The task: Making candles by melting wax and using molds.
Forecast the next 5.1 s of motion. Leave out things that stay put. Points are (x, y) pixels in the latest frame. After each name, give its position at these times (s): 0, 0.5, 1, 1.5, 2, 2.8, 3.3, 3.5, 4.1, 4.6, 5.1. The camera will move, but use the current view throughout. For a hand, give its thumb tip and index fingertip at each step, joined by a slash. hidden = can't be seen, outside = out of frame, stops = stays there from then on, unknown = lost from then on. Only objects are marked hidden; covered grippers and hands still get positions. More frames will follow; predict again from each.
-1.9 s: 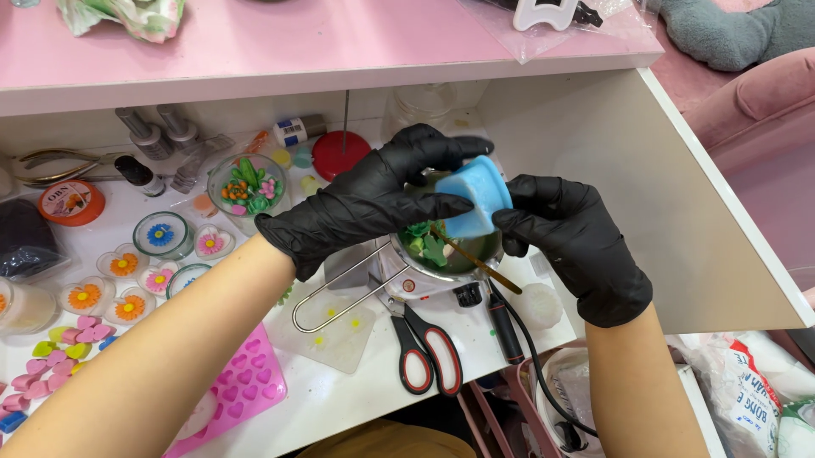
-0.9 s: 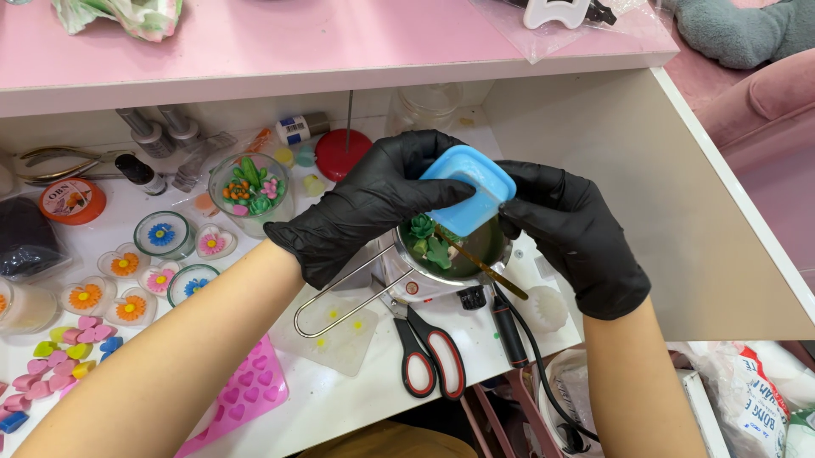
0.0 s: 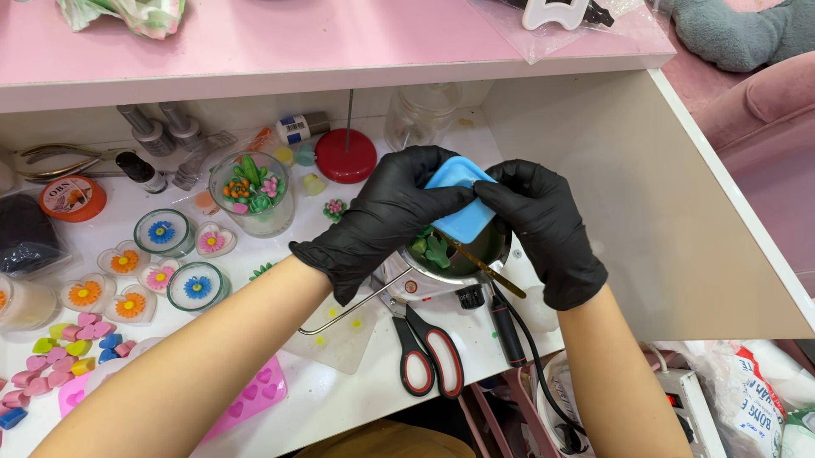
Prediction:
blue square silicone mold: (462, 198) (452, 198) (444, 181) (459, 191) (462, 179) (467, 190) (453, 189) (457, 192) (439, 167) (274, 257) (326, 407)
small yellow wax flower center: (355, 323) (355, 323) (355, 323) (355, 323) (355, 323) (355, 323) (355, 323) (355, 323) (355, 323) (355, 323) (379, 327)
left hand: (469, 197)/(469, 171) (455, 196)/(453, 173) (453, 201)/(441, 175) (463, 207)/(456, 185) (467, 212)/(460, 169) (464, 191)/(459, 191) (439, 163)/(442, 169) (444, 169)/(446, 172) (429, 168)/(431, 153) (258, 270)/(263, 254) (318, 451)/(322, 431)
right hand: (485, 190)/(486, 183) (488, 206)/(479, 179) (494, 209)/(494, 169) (491, 185)/(485, 194) (477, 199)/(479, 181) (488, 185)/(486, 189) (466, 209)/(474, 179) (449, 222)/(481, 190) (503, 194)/(505, 181) (516, 238)/(518, 220) (364, 355)/(368, 306)

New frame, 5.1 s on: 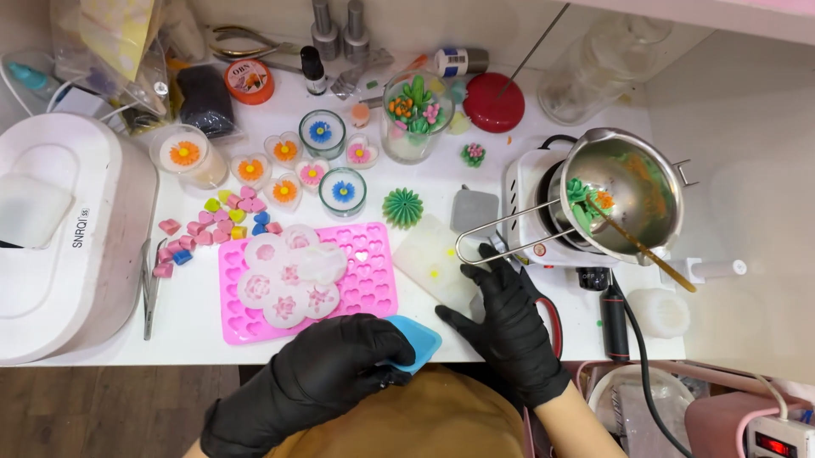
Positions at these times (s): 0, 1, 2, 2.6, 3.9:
blue square silicone mold: (413, 343) (438, 300) hidden hidden hidden
translucent rectangular daisy mold: (437, 261) (509, 307) (492, 329) (486, 327) (467, 321)
small yellow wax flower center: (451, 252) (512, 292) (493, 315) (487, 311) (489, 300)
small yellow wax flower center: (488, 290) (537, 312) (544, 326) (534, 318) hidden
small yellow wax flower center: (434, 274) (497, 313) (490, 353) (484, 355) (486, 344)
left hand: (398, 379)/(406, 363) (457, 341)/(452, 316) (472, 294)/(471, 291) (461, 280)/(471, 280) (461, 286)/(456, 274)
right hand: (444, 310)/(465, 266) (548, 321)/(597, 275) (566, 326)/(552, 289) (555, 316)/(528, 280) (475, 320)/(487, 292)

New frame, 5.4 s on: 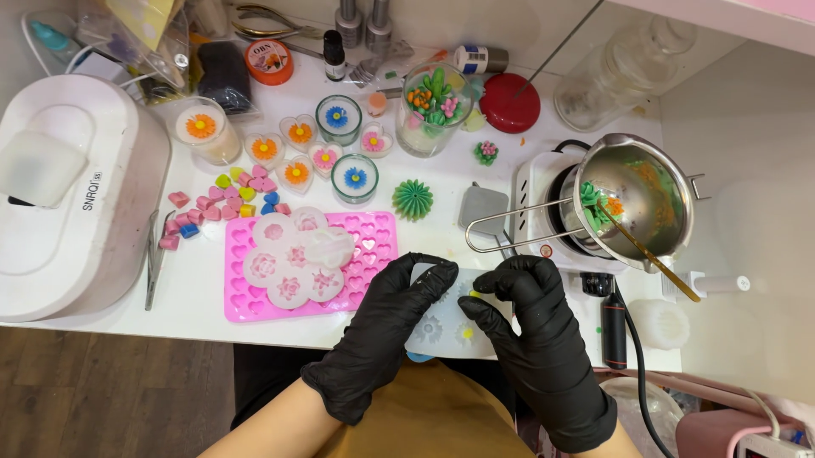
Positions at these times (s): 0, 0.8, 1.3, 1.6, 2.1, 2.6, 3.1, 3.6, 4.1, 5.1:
translucent rectangular daisy mold: (451, 313) (455, 307) (456, 307) (456, 307) (457, 305) (457, 306) (453, 292) (458, 305) (452, 299) (447, 303)
small yellow wax flower center: (467, 333) (469, 325) (469, 326) (468, 325) (466, 324) (470, 323) (453, 310) (461, 320) (458, 315) (454, 318)
left hand: (445, 272)/(450, 272) (445, 268)/(450, 267) (447, 269)/(452, 266) (451, 272)/(452, 267) (449, 272)/(450, 266) (453, 275)/(452, 268) (431, 260)/(437, 257) (443, 282)/(457, 271) (438, 277)/(452, 270) (440, 286)/(446, 278)
right hand: (466, 306)/(481, 283) (468, 300)/(490, 282) (468, 304)/(489, 283) (467, 308)/(488, 294) (468, 311)/(481, 284) (469, 298)/(492, 284) (540, 311)/(544, 299) (501, 304)/(517, 272) (487, 298)/(502, 274) (479, 280)/(486, 271)

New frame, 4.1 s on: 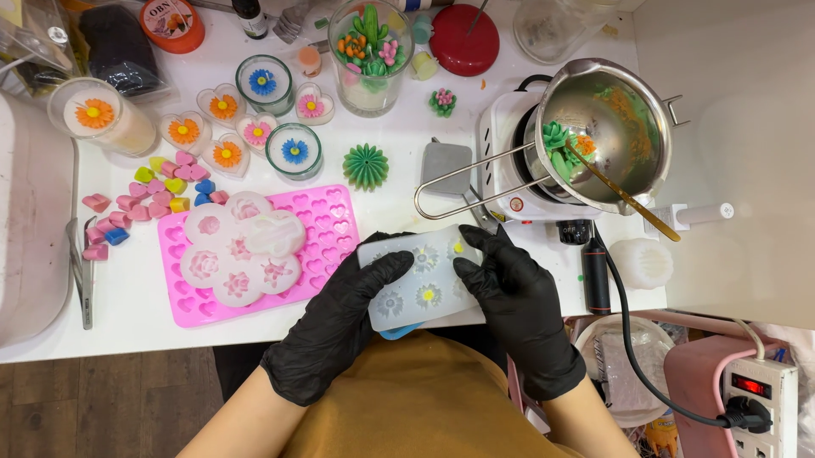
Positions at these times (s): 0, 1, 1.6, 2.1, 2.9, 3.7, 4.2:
translucent rectangular daisy mold: (420, 277) (417, 282) (391, 259) (403, 247) (395, 238) (403, 237) (417, 233)
small yellow wax flower center: (458, 248) hidden (492, 248) hidden hidden hidden hidden
small yellow wax flower center: (428, 294) (426, 297) (402, 271) (417, 258) (435, 257) hidden hidden
left hand: (400, 258)/(416, 247) (406, 265)/(412, 255) (373, 239)/(381, 227) (386, 237)/(388, 212) (417, 275)/(393, 214) (420, 274)/(394, 212) (426, 270)/(406, 212)
right hand: (459, 271)/(473, 243) (450, 252)/(456, 241) (517, 227)/(490, 226) (439, 281)/(441, 250) (435, 273)/(436, 253) (441, 249)/(446, 240) (449, 249)/(456, 237)

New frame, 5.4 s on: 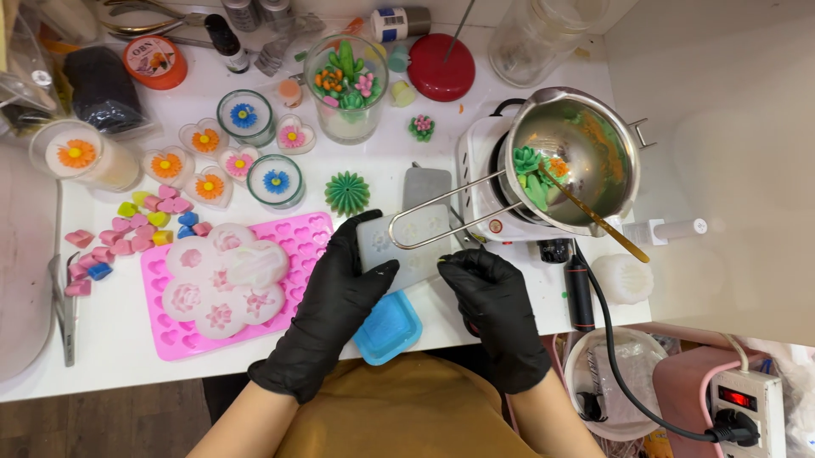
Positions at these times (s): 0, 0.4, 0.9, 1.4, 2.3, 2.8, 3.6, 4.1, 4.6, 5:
translucent rectangular daisy mold: (407, 247) (403, 253) (356, 278) stops
small yellow wax flower center: hidden hidden hidden (351, 306) (303, 356) (304, 350) (285, 366) hidden hidden hidden
small yellow wax flower center: hidden hidden hidden (352, 301) (308, 350) (308, 346) (287, 358) hidden hidden hidden
small yellow wax flower center: (444, 258) (407, 300) hidden hidden hidden hidden (304, 361) hidden hidden hidden
left hand: (397, 267)/(379, 218) (377, 280)/(372, 233) (359, 270)/(395, 258) (349, 281)/(380, 271) (304, 333)/(336, 316) (305, 330)/(335, 310) (282, 336)/(319, 315) (69, 203)/(123, 178) (88, 195)/(81, 168) (178, 182)/(27, 155)
right hand: (449, 272)/(448, 269) (415, 314)/(422, 297) (389, 315)/(376, 290) (406, 304)/(385, 281) (349, 309)/(371, 283) (372, 304)/(376, 295) (322, 374)/(301, 347) (369, 321)/(360, 303) (405, 302)/(395, 283) (397, 304)/(389, 287)

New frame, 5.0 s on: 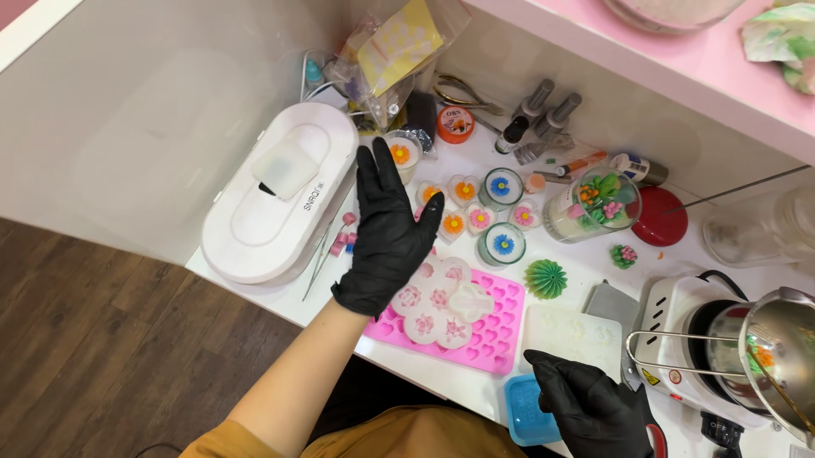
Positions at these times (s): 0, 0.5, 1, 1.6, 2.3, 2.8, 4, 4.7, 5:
tall glass candle with orange flower: (400, 156) (425, 139) (486, 149) (480, 156) stops
round glass candle with blue flower: (503, 244) (503, 244) (503, 244) (502, 255) (550, 198) stops
heart candle with pink flower: (523, 216) (523, 216) (523, 216) (523, 216) (503, 238) (502, 238) (516, 228) (527, 224) (527, 224)
heart candle with pink flower: (480, 219) (480, 219) (480, 219) (480, 219) (480, 219) (480, 219) (480, 219) (498, 226) (496, 221)
heart candle with orange flower: (452, 224) (452, 224) (452, 224) (452, 224) (452, 224) hidden (452, 233) (469, 220) (469, 220)
heart candle with orange flower: (430, 195) (430, 195) (430, 195) (430, 195) hidden hidden hidden (452, 193) (449, 187)
left hand: (437, 196)/(375, 141) (442, 156)/(417, 96) (489, 174)/(500, 119) (470, 265)/(524, 239) (527, 228)/(564, 183) (514, 234)/(549, 195) (440, 254)/(449, 178) (431, 228)/(447, 200) (441, 304)/(442, 259)
right hand: (544, 374)/(542, 356) (538, 371)/(536, 353) (528, 356)/(530, 334) (547, 268)/(543, 253) (510, 276)/(501, 244) (526, 279)/(532, 257) (504, 240)/(529, 215) (508, 266)/(511, 252) (480, 324)/(490, 295)

